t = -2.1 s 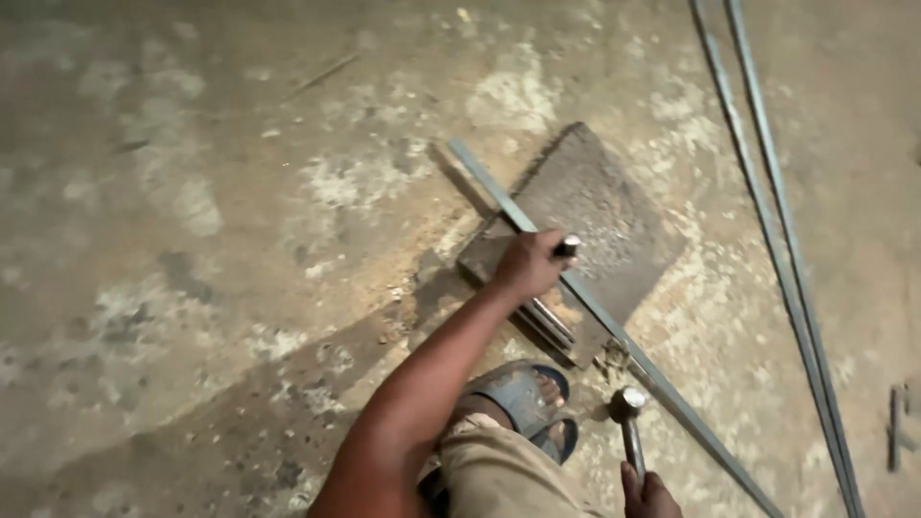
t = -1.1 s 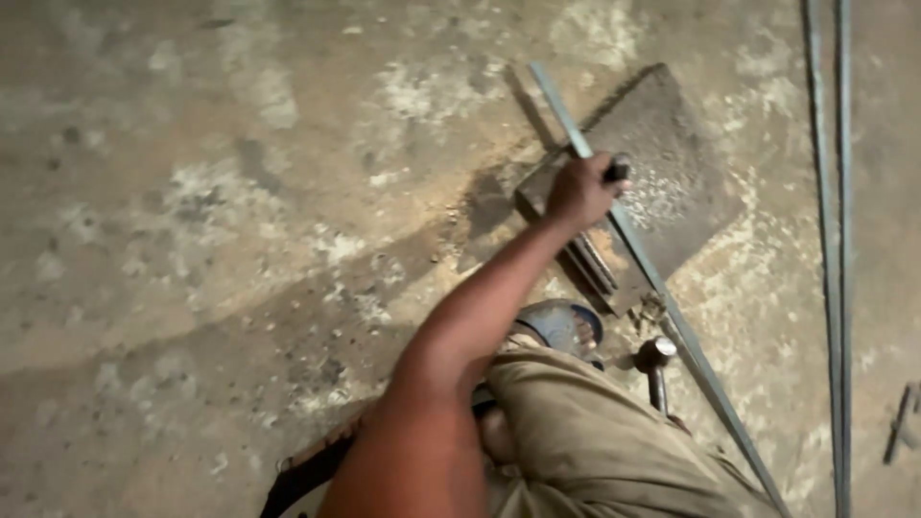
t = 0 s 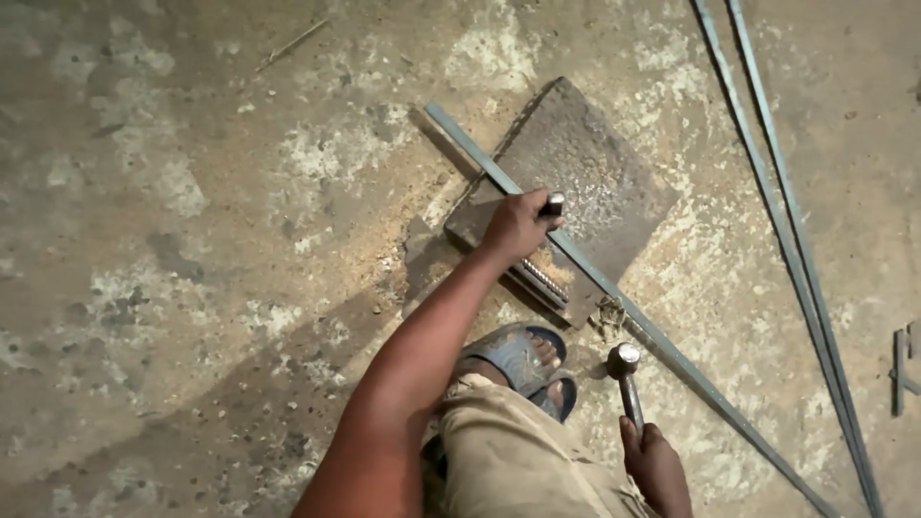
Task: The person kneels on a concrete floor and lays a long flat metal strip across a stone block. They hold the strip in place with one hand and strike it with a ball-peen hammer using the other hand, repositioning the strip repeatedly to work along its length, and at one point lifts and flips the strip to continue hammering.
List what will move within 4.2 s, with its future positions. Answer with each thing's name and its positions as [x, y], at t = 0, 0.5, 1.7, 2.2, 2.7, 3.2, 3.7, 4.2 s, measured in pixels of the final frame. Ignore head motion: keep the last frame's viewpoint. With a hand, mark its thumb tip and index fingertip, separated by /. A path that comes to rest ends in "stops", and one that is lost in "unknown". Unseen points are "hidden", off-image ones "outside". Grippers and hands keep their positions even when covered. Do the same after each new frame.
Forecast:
hammer: [627, 384] [622, 390] [609, 310] [621, 358] [630, 391] [620, 389] [615, 385] [806, 425]
short steel chisel: [551, 207] [543, 213] [555, 241] [533, 189] [546, 200] [538, 199] [546, 208] [553, 224]
long flat metal strip: [627, 309] [633, 321] [651, 348] [609, 300] [611, 292] [619, 300] [628, 310] [639, 321]
left hand: [562, 218]/[549, 208] [554, 225]/[544, 215] [545, 239]/[559, 231] [550, 195]/[533, 186] [558, 210]/[548, 200] [551, 209]/[543, 202] [547, 214]/[544, 212] [534, 231]/[548, 214]
right hand: [625, 420]/[635, 450] [619, 429]/[630, 453] [606, 357]/[615, 367] unknown

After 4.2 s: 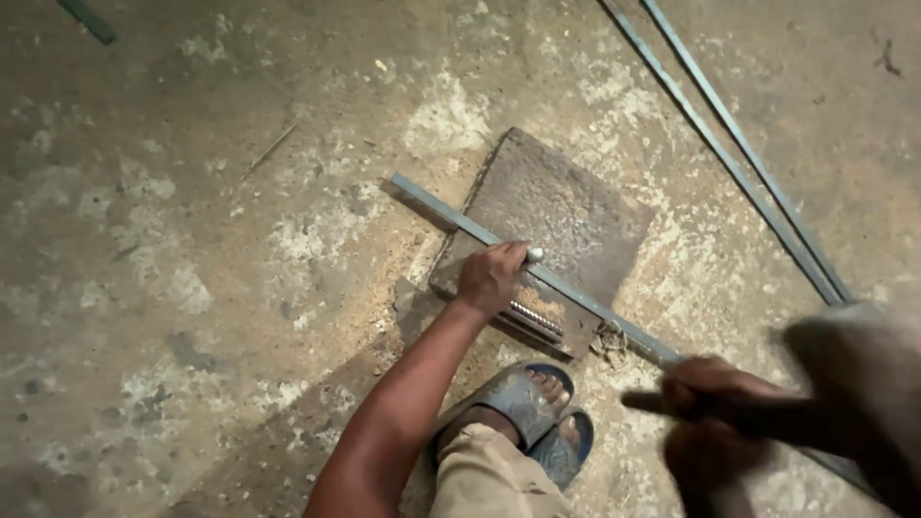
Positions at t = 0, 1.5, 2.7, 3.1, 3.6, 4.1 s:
hammer: [799, 414] [650, 413] [642, 417] [645, 386] [588, 324] [639, 407]
short steel chisel: [531, 258] [528, 248] [529, 261] [543, 279] [541, 277] [505, 232]
long flat metal strip: [633, 335] [641, 354] [666, 368] [678, 378] [685, 381] [662, 356]
left hand: [516, 267]/[525, 249] [541, 255]/[525, 251] [540, 268]/[528, 264] [529, 283]/[535, 277] [528, 282]/[537, 274] [523, 239]/[510, 231]
right hand: [652, 377]/[642, 373] [657, 455]/[677, 477] [648, 461]/[665, 478] [653, 440]/[646, 460] [592, 377]/[612, 388] [650, 452]/[666, 468]

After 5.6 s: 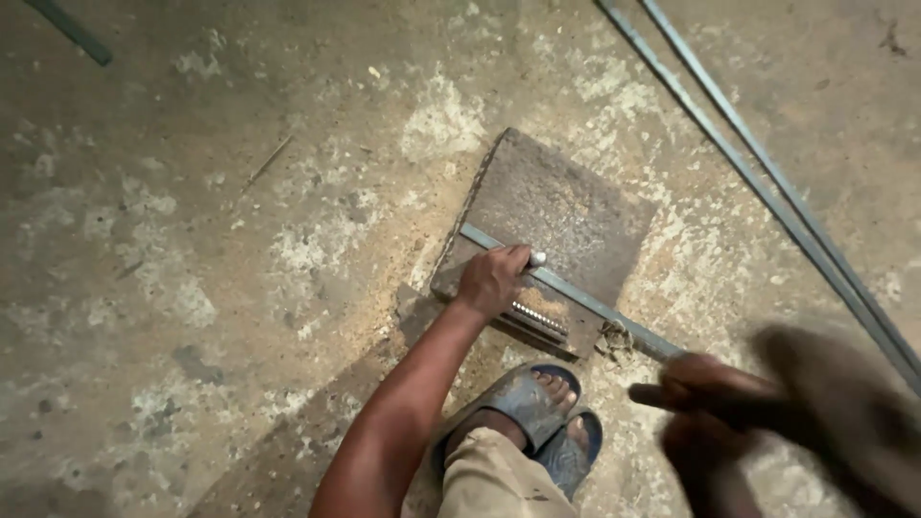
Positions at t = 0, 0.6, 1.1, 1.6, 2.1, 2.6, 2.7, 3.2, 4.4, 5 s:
hammer: [784, 413] [633, 403] [631, 412] [629, 411] [626, 412] [742, 409] [819, 472] [619, 384] [639, 438] [578, 379]
short steel chisel: [532, 260] [557, 280] [480, 248] [484, 250] [499, 255] [517, 265] [516, 264] [505, 267] [475, 350] [475, 350]
long flat metal strip: [669, 353] [680, 369] [663, 372] [676, 369] [678, 369] [696, 377] [703, 380] [718, 403] [686, 367] [505, 249]
left hand: [520, 275]/[524, 260] [548, 291]/[548, 280] [499, 251]/[487, 251] [502, 254]/[490, 256] [502, 263]/[501, 258] [500, 272]/[514, 255] [500, 271]/[514, 258] [512, 279]/[504, 272] [409, 179]/[407, 173] [510, 258]/[519, 253]
right hand: [688, 395]/[675, 383] [644, 438]/[655, 452] [639, 455]/[656, 473] [638, 455]/[653, 473] [633, 456]/[647, 479] [682, 425]/[664, 436] [697, 442]/[673, 426] [633, 433]/[645, 442] [639, 464]/[651, 473] [585, 406]/[600, 407]

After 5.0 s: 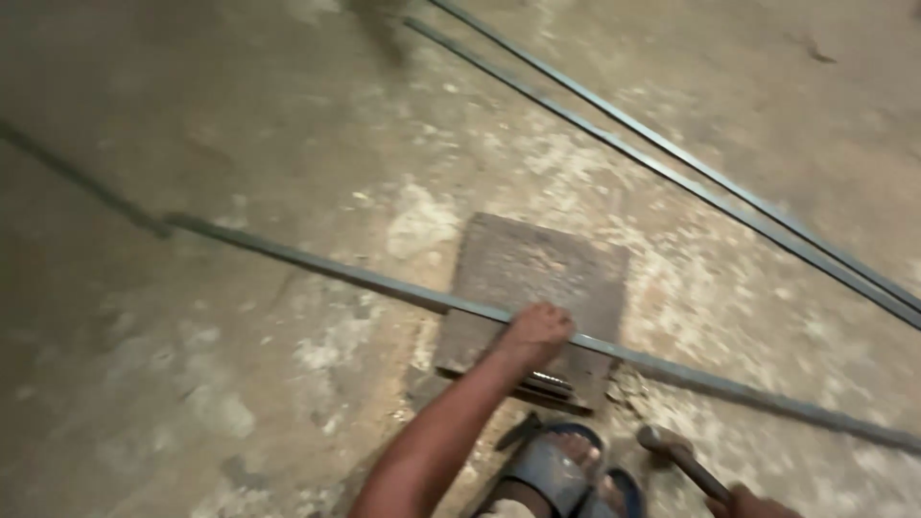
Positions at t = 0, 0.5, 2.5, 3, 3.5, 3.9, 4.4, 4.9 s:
hammer: [688, 465] [696, 466] hidden hidden hidden [836, 483] stops
long flat metal strip: [540, 328] [525, 340] [160, 149] [159, 147] outside stops
long flat metal strip: [662, 170] [662, 170] [662, 170] [662, 170] [662, 170] [662, 170] [859, 207] [873, 252]
left hand: [558, 338]/[566, 332] [523, 336]/[524, 329] [385, 296]/[400, 274] [405, 298]/[415, 274] [332, 246]/[315, 209] [426, 350]/[427, 326] [353, 355]/[358, 350] [368, 346]/[371, 337]
right hand: [709, 499]/[730, 499] [682, 470]/[699, 468] unknown

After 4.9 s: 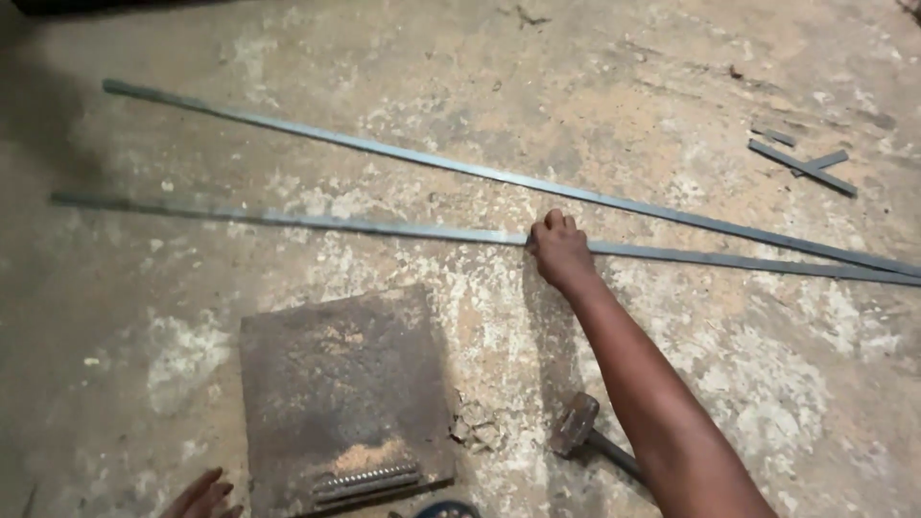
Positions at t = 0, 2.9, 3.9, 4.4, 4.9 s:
long flat metal strip: [518, 239] outside outside [13, 503] [27, 496]
left hand: [216, 487]/[222, 470] outside outside [89, 490]/[79, 494] [341, 457]/[325, 419]
right hand: [535, 246]/[537, 235] [494, 386]/[481, 353] unknown

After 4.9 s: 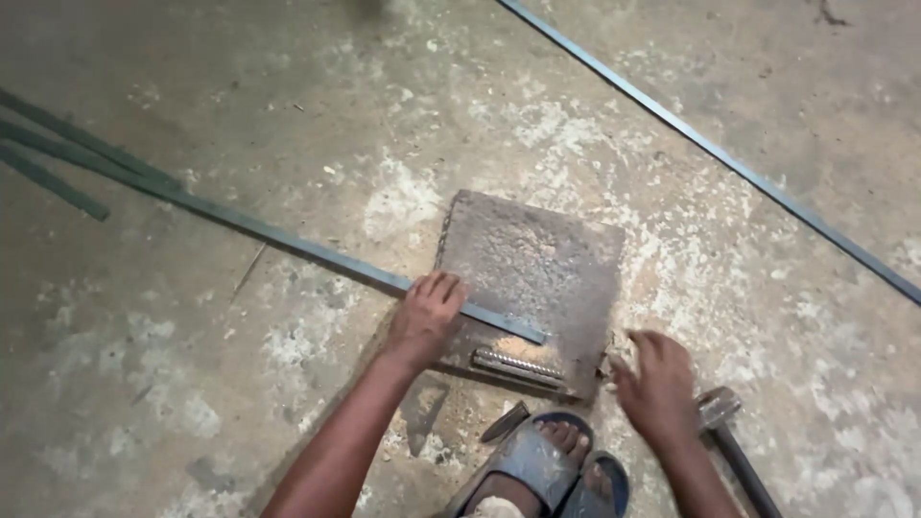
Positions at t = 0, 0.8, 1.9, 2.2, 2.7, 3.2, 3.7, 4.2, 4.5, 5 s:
hammer: [730, 446] [730, 446] [765, 441] [766, 442] [748, 409] [658, 350] [727, 418] [741, 430] stops
short steel chisel: [505, 422] [505, 422] [505, 422] [505, 422] [499, 418] [493, 415] [518, 310] [567, 294] [573, 293] [589, 300]
long flat metal strip: [252, 227] [291, 220] [319, 229] [339, 246] [393, 239] [393, 239] [366, 248] [364, 244] [372, 252] [373, 243]
left hand: [460, 320]/[462, 284] [501, 294]/[500, 287] [529, 300]/[530, 297] [528, 315]/[533, 295] [544, 405]/[546, 398] [535, 419]/[530, 403] [584, 318]/[565, 309] [618, 304]/[597, 295] [612, 301]/[589, 298] [620, 310]/[600, 299]
right hand: [613, 361]/[631, 330] [586, 356]/[604, 332] [769, 470]/[800, 462] [775, 474]/[792, 478] [765, 446]/[771, 460] [673, 380]/[688, 385] [743, 451]/[767, 472] [748, 464]/[779, 483] stops

